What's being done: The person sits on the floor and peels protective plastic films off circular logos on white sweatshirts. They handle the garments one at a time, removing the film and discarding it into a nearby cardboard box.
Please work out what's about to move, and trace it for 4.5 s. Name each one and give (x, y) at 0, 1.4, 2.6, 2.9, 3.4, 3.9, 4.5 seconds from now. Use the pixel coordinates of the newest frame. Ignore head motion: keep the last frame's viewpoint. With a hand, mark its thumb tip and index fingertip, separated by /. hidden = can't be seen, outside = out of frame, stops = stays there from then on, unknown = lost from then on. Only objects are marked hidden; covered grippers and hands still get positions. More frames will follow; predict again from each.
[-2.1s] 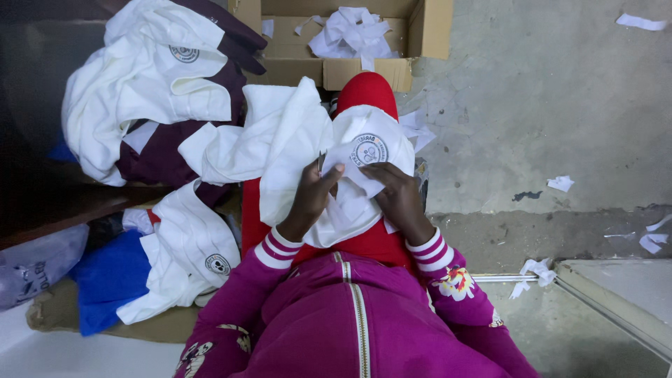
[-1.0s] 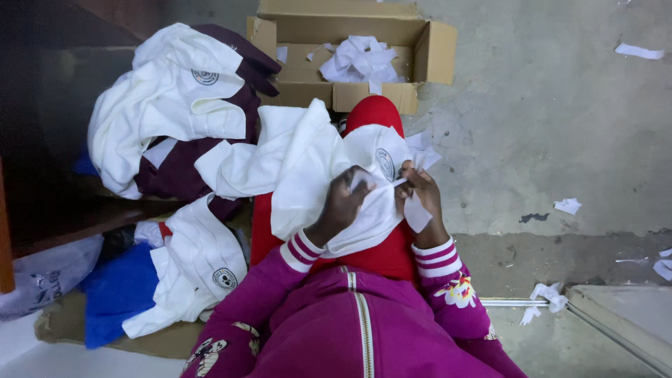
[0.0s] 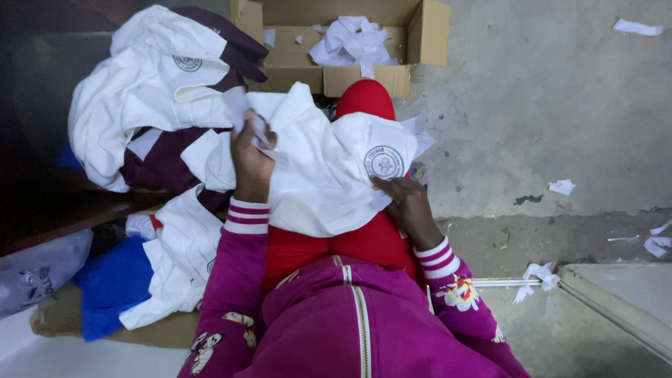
white cloth with round logo: (310, 163) (316, 158) (290, 142) (277, 131) stops
white cloth with round logo: (160, 82) (160, 82) (160, 82) (160, 82) (160, 82) (160, 82) (142, 81)
white backing film: (246, 118) (435, 139) (370, 148) (398, 110) (387, 53) (382, 32) (382, 32)
small pink thread snips: hidden hidden hidden (362, 113) (336, 110) (254, 93) hidden
left hand: (250, 117)/(254, 118) (361, 128)/(351, 135) (363, 105)/(372, 116) (365, 111)/(376, 108) (343, 107)/(350, 102) (270, 91)/(274, 88) (165, 93)/(164, 94)
right hand: (391, 199)/(372, 185) (436, 123)/(434, 114) (351, 160)/(360, 121) (377, 109)/(381, 122) (347, 19)/(353, 27) outside/(379, 13) (422, 106)/(414, 101)

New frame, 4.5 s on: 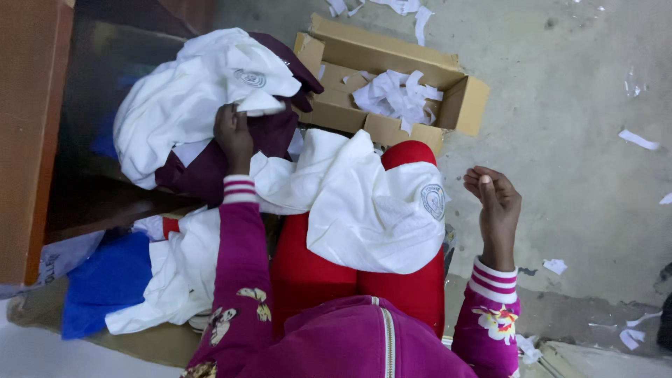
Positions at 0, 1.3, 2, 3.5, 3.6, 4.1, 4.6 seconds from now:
white cloth with round logo: (215, 89) (331, 216) (317, 211) (305, 208) (305, 208) (307, 207) (313, 210)
small pink thread snips: hidden (397, 298) (385, 240) (384, 239) (385, 239) (385, 248) (387, 252)
left hand: (247, 112)/(246, 112) (396, 295)/(398, 286) (385, 253)/(391, 225) (390, 245)/(393, 239) (391, 245)/(394, 239) (390, 260)/(393, 245) (389, 266)/(391, 251)
right hand: (484, 182)/(475, 174) (456, 212)/(460, 208) (427, 249)/(417, 237) (414, 244)/(417, 220) (415, 242)/(417, 219) (419, 240)/(422, 220) (429, 237)/(431, 219)

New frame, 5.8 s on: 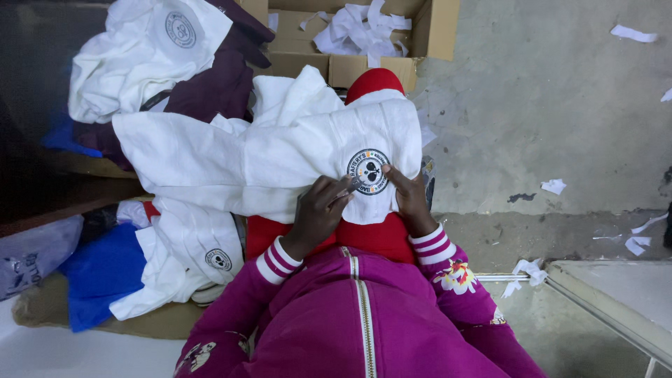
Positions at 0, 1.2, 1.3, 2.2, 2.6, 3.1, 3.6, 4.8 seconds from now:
small pink thread snips: (346, 190) (359, 175) (363, 175) (383, 177) (369, 162) hidden hidden (382, 180)
left hand: (352, 200)/(353, 186) (380, 194)/(366, 155) (386, 192)/(374, 153) (386, 191)/(397, 184) (373, 175)/(383, 166) (393, 184)/(400, 189) (403, 180)/(409, 184) (389, 194)/(398, 165)
right hand: (385, 172)/(395, 145) (372, 164)/(380, 149) (385, 152)/(386, 145) (411, 133)/(414, 150) (410, 148)/(399, 152) (415, 157)/(406, 159) (432, 146)/(423, 157) (407, 161)/(401, 156)

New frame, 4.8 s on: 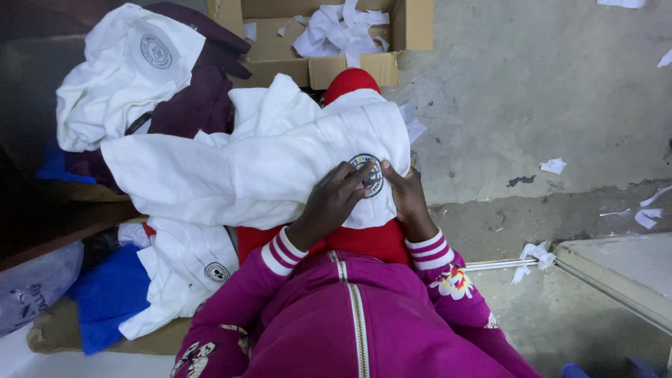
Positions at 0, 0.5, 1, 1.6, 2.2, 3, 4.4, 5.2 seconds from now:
left hand: (369, 196)/(374, 166) (358, 190)/(367, 177) (359, 187)/(369, 174) (364, 187)/(370, 176) (364, 185)/(368, 174) (362, 183)/(367, 178) (358, 185)/(363, 179) (354, 180)/(357, 172)

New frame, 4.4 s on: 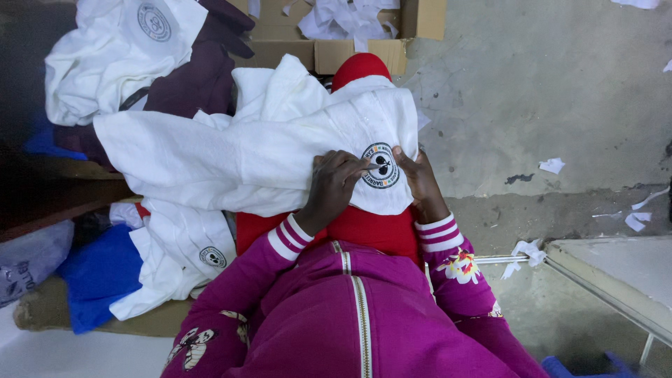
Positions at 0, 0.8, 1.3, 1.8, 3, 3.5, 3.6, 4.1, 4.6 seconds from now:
small pink thread snips: (364, 167) (358, 164) (347, 163) (349, 183) (349, 181) (351, 178) (351, 178) (347, 178) (347, 175)
left hand: (365, 175)/(370, 169) (362, 170)/(365, 162) (353, 170)/(357, 157) (352, 191)/(354, 179) (353, 188)/(355, 177) (360, 184)/(361, 179) (360, 184)/(362, 180) (354, 183)/(356, 175) (353, 181)/(354, 176)
right hand: (393, 144)/(384, 139) (393, 151)/(388, 136) (385, 170)/(386, 138) (392, 165)/(384, 149) (396, 160)/(392, 141) (396, 162)/(376, 159) (397, 161)/(375, 161) (400, 162)/(379, 163) (396, 164)/(380, 156)

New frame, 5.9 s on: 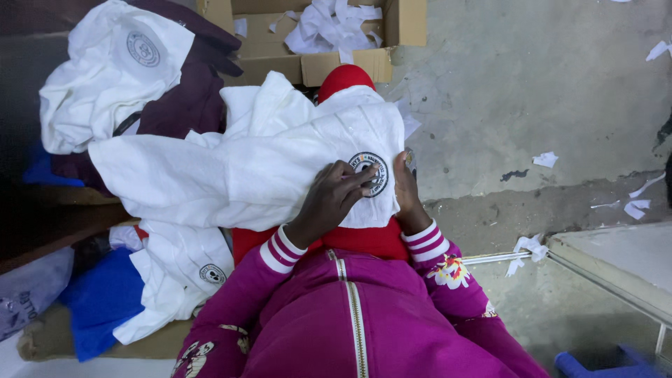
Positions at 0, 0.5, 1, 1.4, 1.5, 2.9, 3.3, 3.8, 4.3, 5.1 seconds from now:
white cloth with round logo: (252, 176) (254, 177) (254, 178) (255, 177) (255, 177) (257, 177) (256, 177) (267, 173) stops
small pink thread snips: (362, 182) (363, 181) (363, 180) (364, 179) (365, 181) (360, 180) (342, 172) (322, 163) (306, 156) (305, 154)
left hand: (370, 196)/(378, 171) (370, 188)/(377, 170) (371, 188)/(377, 171) (369, 187)/(375, 168) (372, 188)/(377, 173) (382, 190)/(369, 148) (358, 156)/(370, 146) (330, 168)/(348, 155) (325, 164)/(328, 160) (324, 158)/(328, 156)
right hand: (398, 142)/(378, 158) (403, 157)/(378, 150) (401, 159)/(378, 154) (400, 157)/(374, 155) (402, 157)/(376, 158) (396, 145)/(376, 156) (384, 151)/(380, 150) (444, 140)/(446, 114) (407, 140)/(407, 114) (394, 128)/(399, 103)

